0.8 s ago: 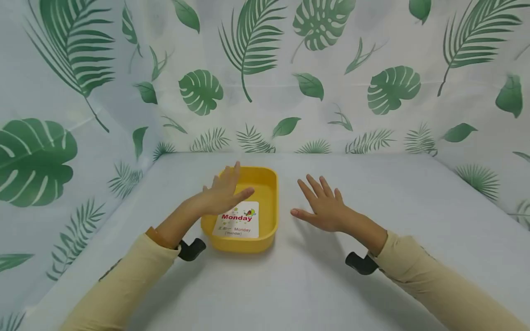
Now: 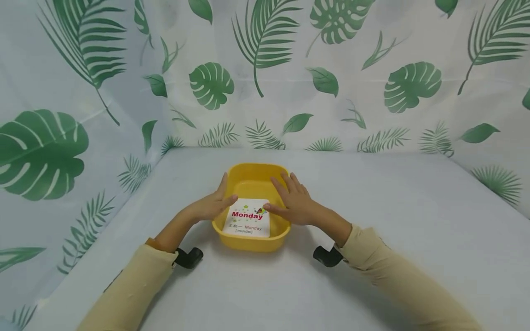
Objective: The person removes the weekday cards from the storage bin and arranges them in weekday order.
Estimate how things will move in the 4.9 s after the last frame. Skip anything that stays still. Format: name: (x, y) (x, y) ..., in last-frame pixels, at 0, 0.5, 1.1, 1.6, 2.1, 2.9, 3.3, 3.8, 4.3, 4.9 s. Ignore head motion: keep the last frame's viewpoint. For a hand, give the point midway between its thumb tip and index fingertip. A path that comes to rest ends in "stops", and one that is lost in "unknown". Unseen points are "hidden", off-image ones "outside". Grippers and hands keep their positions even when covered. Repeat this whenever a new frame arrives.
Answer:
right hand: (277, 191) (257, 199) (259, 213) (261, 215) (261, 215) (261, 214) (261, 213) (261, 215) (260, 215) (263, 196)

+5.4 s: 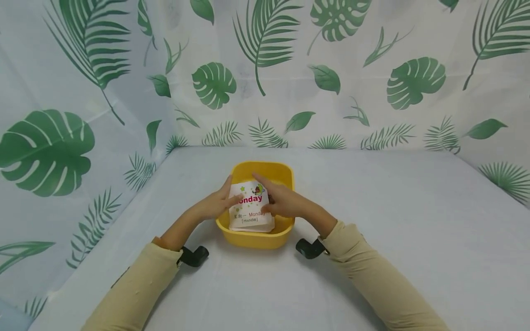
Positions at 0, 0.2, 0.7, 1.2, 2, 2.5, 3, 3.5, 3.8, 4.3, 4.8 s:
white Monday card: (250, 203) (252, 202) (261, 190) (285, 170) (318, 175) (316, 186) (315, 190) (315, 192) stops
right hand: (266, 192) (268, 189) (279, 178) (306, 160) (336, 164) (333, 173) (332, 179) (332, 184) (332, 187) stops

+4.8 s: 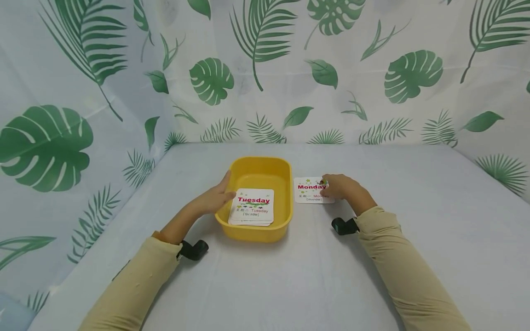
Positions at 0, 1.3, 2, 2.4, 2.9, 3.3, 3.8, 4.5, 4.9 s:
white Tuesday card: (253, 206) (253, 206) (253, 206) (253, 206) (253, 206) (251, 205) (251, 202) (249, 193) (250, 191)
right hand: (332, 185) (317, 177) (264, 182) (262, 190) (263, 191) (261, 195) (259, 191) (261, 179) (265, 171)

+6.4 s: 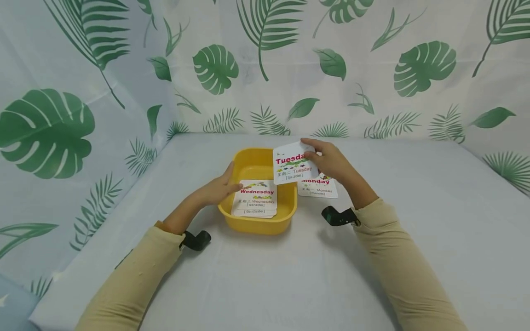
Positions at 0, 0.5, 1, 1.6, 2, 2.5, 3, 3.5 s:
white Tuesday card: (295, 162) (326, 156) (351, 166) (358, 173) (359, 177) (359, 180) (358, 183) (360, 184)
right hand: (311, 147) (344, 148) (366, 156) (374, 162) (378, 168) (379, 175) (377, 178) (378, 182)

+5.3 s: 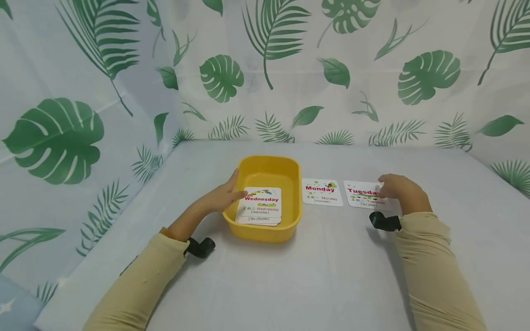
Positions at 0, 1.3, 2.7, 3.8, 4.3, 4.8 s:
white Wednesday card: (261, 201) (261, 201) (259, 201) (258, 197) (259, 196) (266, 186)

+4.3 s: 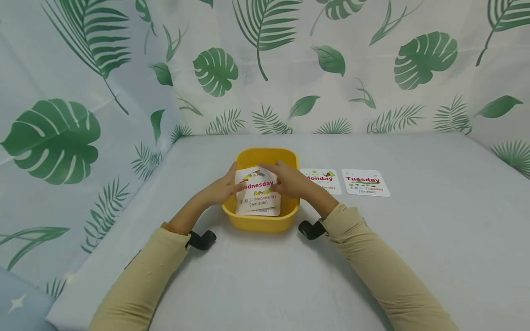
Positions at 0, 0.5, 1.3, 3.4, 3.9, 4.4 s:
white Wednesday card: (258, 188) (264, 179) (319, 150) hidden hidden (411, 184)
right hand: (273, 178) (280, 164) (339, 134) unknown

